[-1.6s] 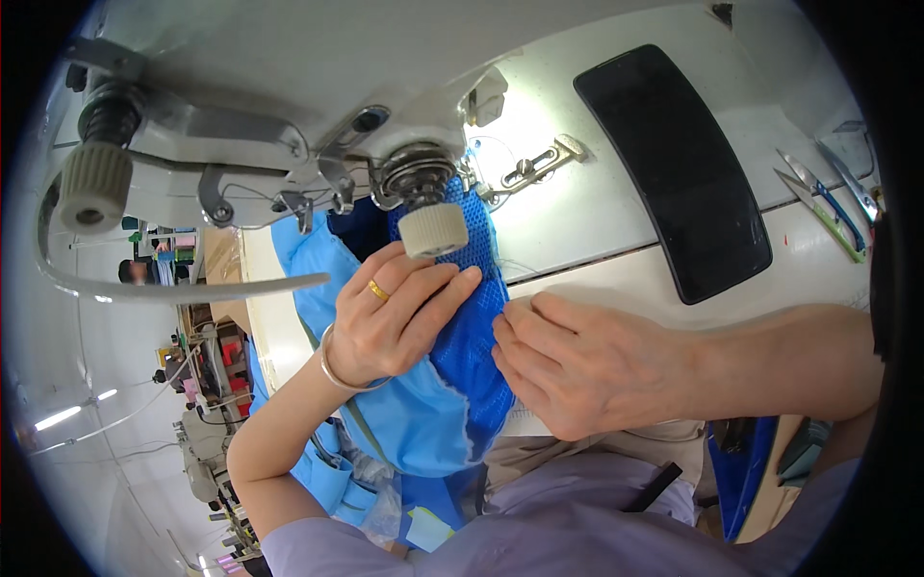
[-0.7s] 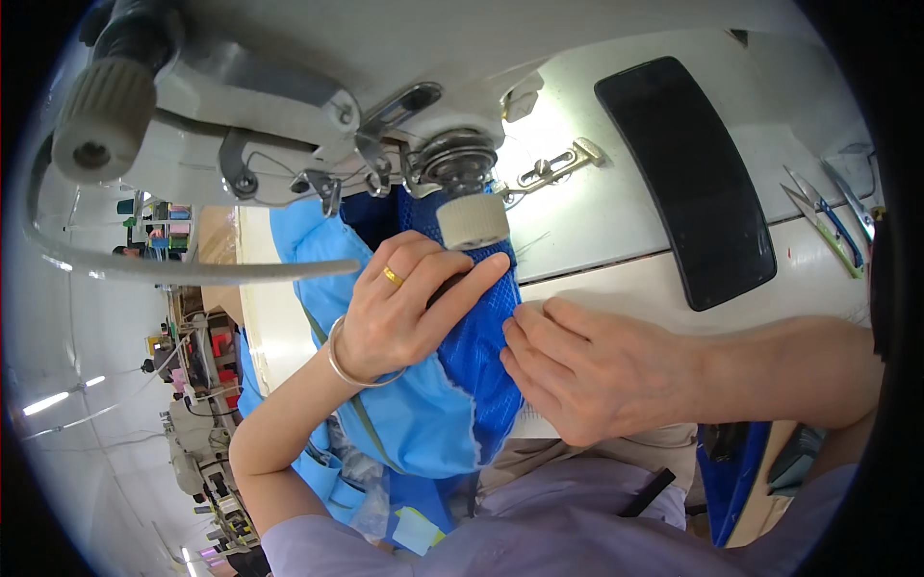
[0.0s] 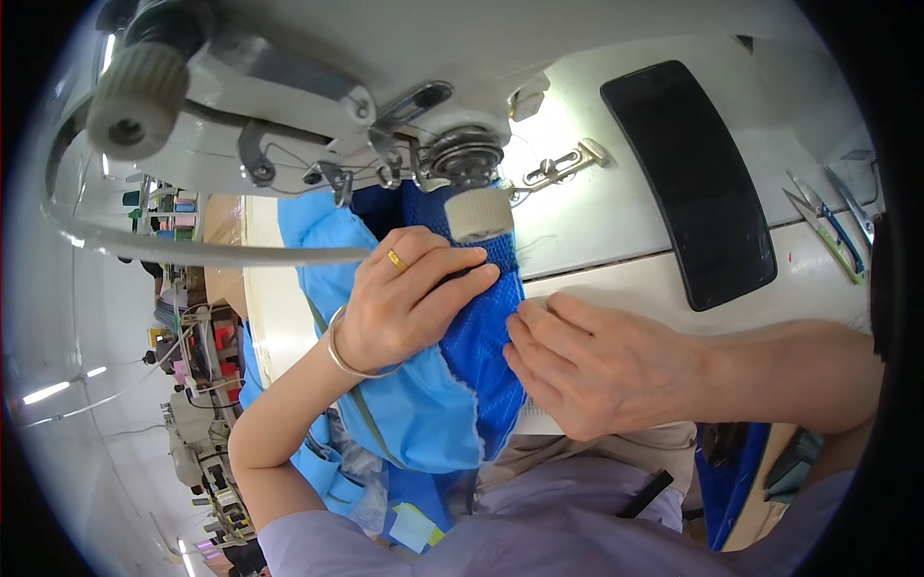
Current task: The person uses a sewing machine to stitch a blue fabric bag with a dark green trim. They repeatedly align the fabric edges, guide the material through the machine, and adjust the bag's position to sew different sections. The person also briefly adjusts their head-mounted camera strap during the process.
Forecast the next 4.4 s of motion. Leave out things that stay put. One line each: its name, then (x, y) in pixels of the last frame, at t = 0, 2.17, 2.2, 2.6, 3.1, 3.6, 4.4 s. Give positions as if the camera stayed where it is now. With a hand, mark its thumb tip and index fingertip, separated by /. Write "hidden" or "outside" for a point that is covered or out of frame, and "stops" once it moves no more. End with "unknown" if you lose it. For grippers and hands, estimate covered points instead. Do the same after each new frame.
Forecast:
light blue fabric bag with green zipper: (419, 346) (420, 350) (419, 350) (416, 355) (398, 335) (382, 276) (380, 261)
left hand: (460, 293)/(483, 264) (447, 298)/(478, 264) (450, 292)/(479, 262) (459, 288)/(482, 273) (464, 285)/(492, 259) (481, 290)/(502, 264) (487, 247)/(479, 228)
right hand: (560, 382)/(539, 345) (563, 381)/(545, 342) (562, 381)/(544, 342) (561, 377)/(543, 341) (563, 374)/(542, 343) (569, 370)/(539, 340) (565, 249)/(546, 217)

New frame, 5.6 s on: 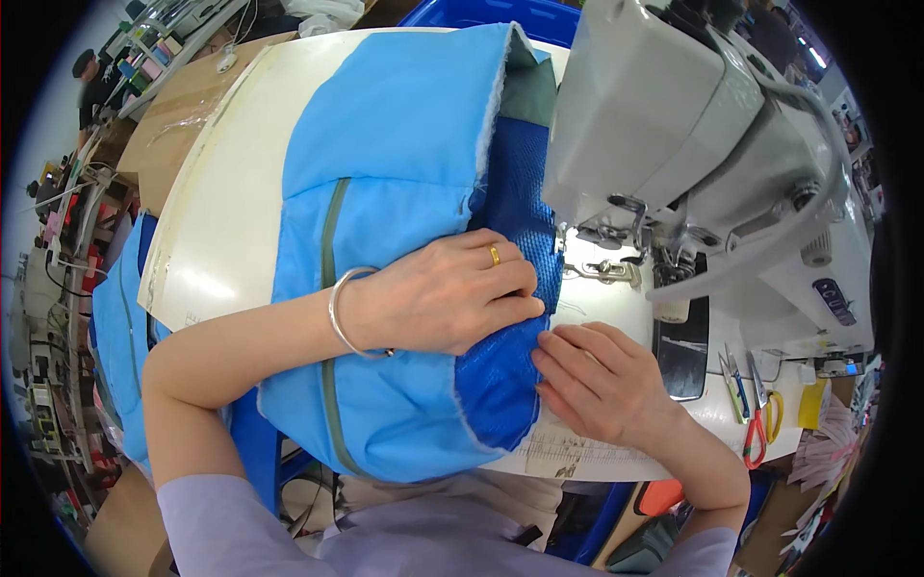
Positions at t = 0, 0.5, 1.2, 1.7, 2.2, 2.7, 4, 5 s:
light blue fabric bag with green zipper: (409, 252) (414, 222) (415, 221) (409, 205) (419, 203) (412, 216) (412, 165) (313, 163)
left hand: (500, 318)/(535, 303) (516, 263)/(546, 259) (515, 258)/(548, 259) (510, 248)/(547, 251) (504, 241)/(534, 250) (503, 258)/(540, 271) (484, 212)/(511, 213) (386, 123)/(395, 124)
right hand: (542, 387)/(543, 357) (552, 365)/(550, 330) (559, 354)/(554, 323) (563, 343)/(558, 312) (663, 252)/(666, 241) (627, 284)/(634, 269) (544, 338)/(534, 305) (444, 424)/(489, 377)

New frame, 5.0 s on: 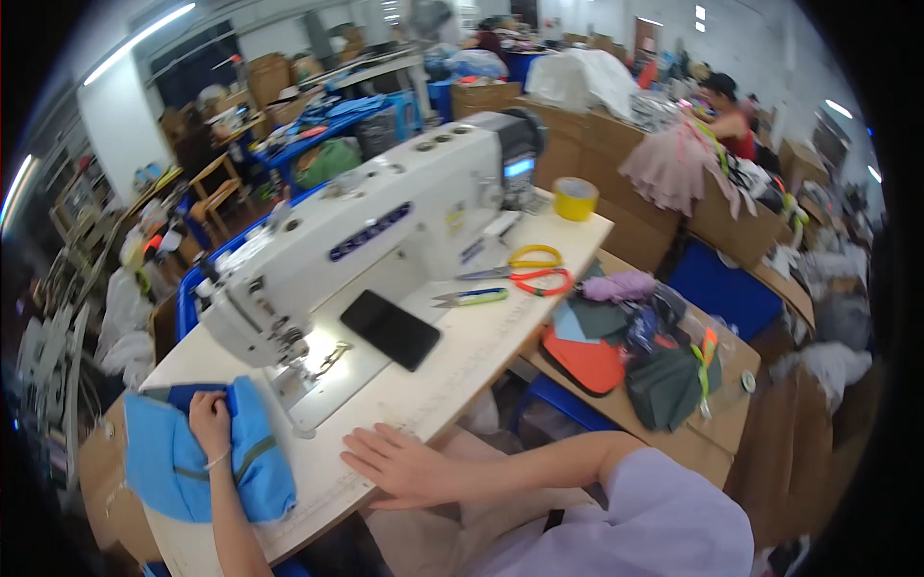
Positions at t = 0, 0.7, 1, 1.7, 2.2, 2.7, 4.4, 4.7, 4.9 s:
light blue fabric bag with green zipper: (205, 450) (230, 483) (229, 483) (249, 486) (164, 459) (195, 423) hidden hidden hidden
light blue fabric bag with green zipper: outside outside outside outside outside outside hidden outside (235, 520)
left hand: (216, 402)/(220, 399) (204, 482)/(205, 458) (236, 497)/(226, 469) (243, 464)/(222, 447) (60, 416)/(48, 413) (268, 456)/(237, 436) unknown
right hand: (376, 501)/(350, 454) (364, 475)/(339, 445) (372, 471)/(344, 446) (391, 462)/(349, 437) (390, 468)/(349, 443) (396, 466)/(363, 436) (395, 461)/(350, 440) (392, 465)/(348, 444) (388, 463)/(352, 444)

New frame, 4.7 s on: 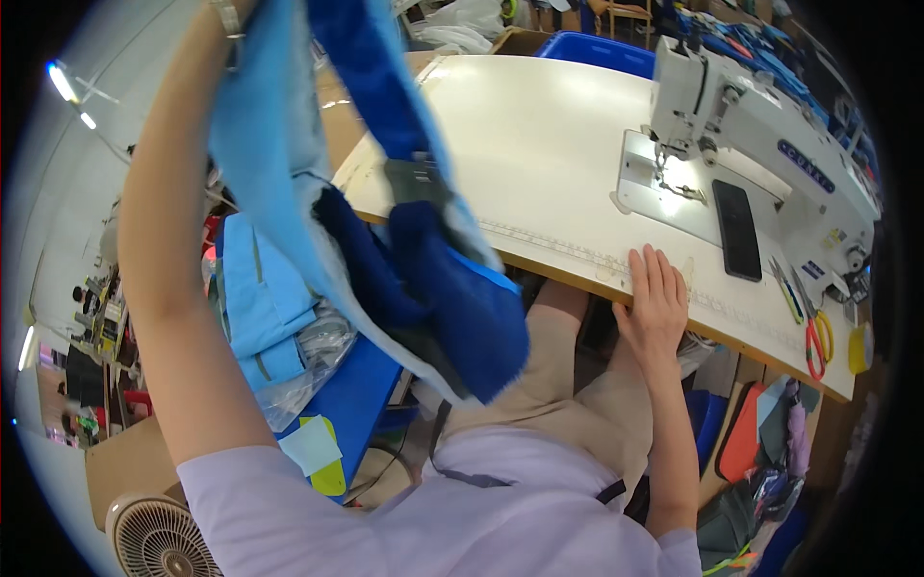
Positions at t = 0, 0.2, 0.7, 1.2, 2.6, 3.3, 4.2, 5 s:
light blue fabric bag with green zipper: (368, 202) (516, 183) (497, 200) (524, 203) (532, 180) stops
black waist pouch with strap: hidden hidden hidden hidden hidden (475, 481) (516, 462) (519, 476)
left hand: outside outside (565, 61)/(559, 54) (590, 151)/(592, 128) (439, 149)/(452, 155) (456, 500)/(448, 497) (487, 465)/(507, 450) (509, 493)/(523, 479)
right hand: (624, 304)/(635, 252) (629, 299)/(637, 256) (634, 306)/(640, 260) (627, 291)/(634, 270) (644, 302)/(649, 263) (499, 479)/(501, 469) (558, 484)/(561, 472) (557, 494)/(550, 470)

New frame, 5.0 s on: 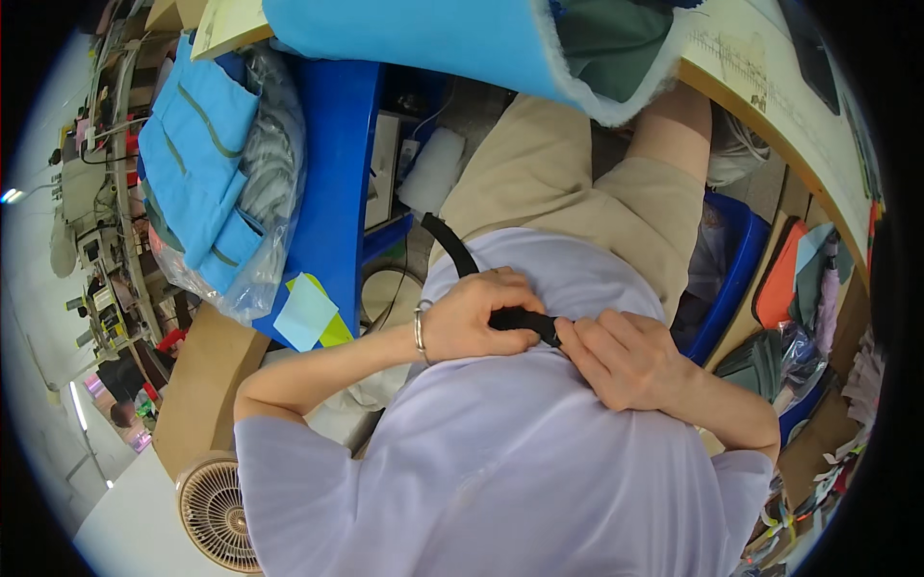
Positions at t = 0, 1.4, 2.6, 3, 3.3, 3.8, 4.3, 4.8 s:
black waist pouch with strap: (531, 323) (648, 273) hidden (802, 348) (824, 352) (814, 348) (825, 352) (851, 366)
left hand: (523, 345)/(537, 322) (416, 201)/(426, 219) (479, 129)/(482, 139) (484, 118)/(490, 127) (481, 105)/(488, 112) (483, 101)/(493, 105) (425, 164)/(436, 164) (371, 102)/(401, 78)
right hand: (583, 350)/(572, 321) (669, 284)/(656, 293) unknown

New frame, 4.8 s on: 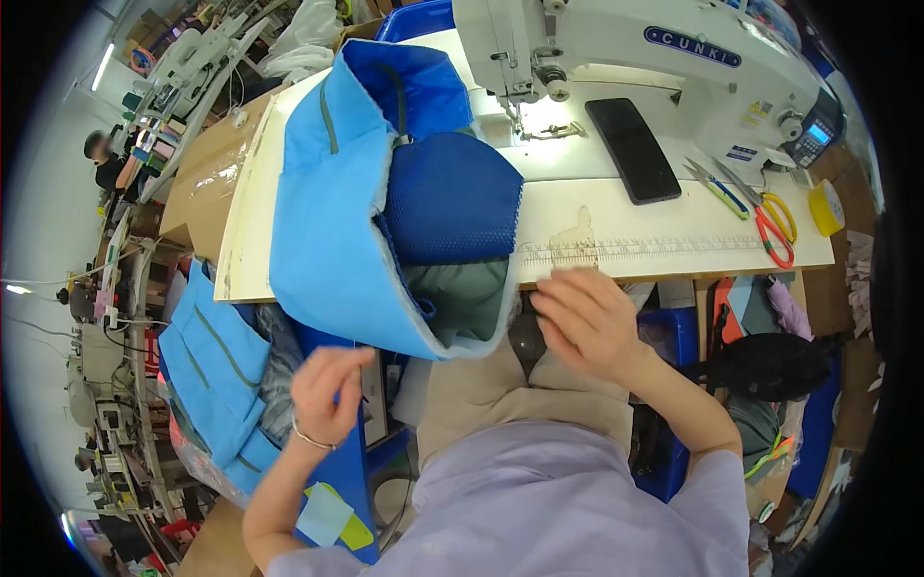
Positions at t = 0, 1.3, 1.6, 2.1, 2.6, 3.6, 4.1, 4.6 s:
light blue fabric bag with green zipper: (390, 209) (426, 194) (419, 194) (422, 200) (423, 191) (423, 197) (423, 198) (421, 209)
left hand: (352, 366)/(366, 351) (519, 163)/(496, 138) (519, 175)/(500, 132) (494, 198)/(493, 198) (523, 193)/(494, 184) (503, 190)/(502, 185) (506, 189)/(514, 185) (467, 199)/(427, 207)
right hand: (545, 320)/(542, 297) (552, 266)/(547, 256) (544, 281)/(535, 273) (543, 290)/(535, 275) (549, 185)/(538, 147) (537, 226)/(529, 206) (545, 229)/(531, 209) (544, 229)/(526, 204)

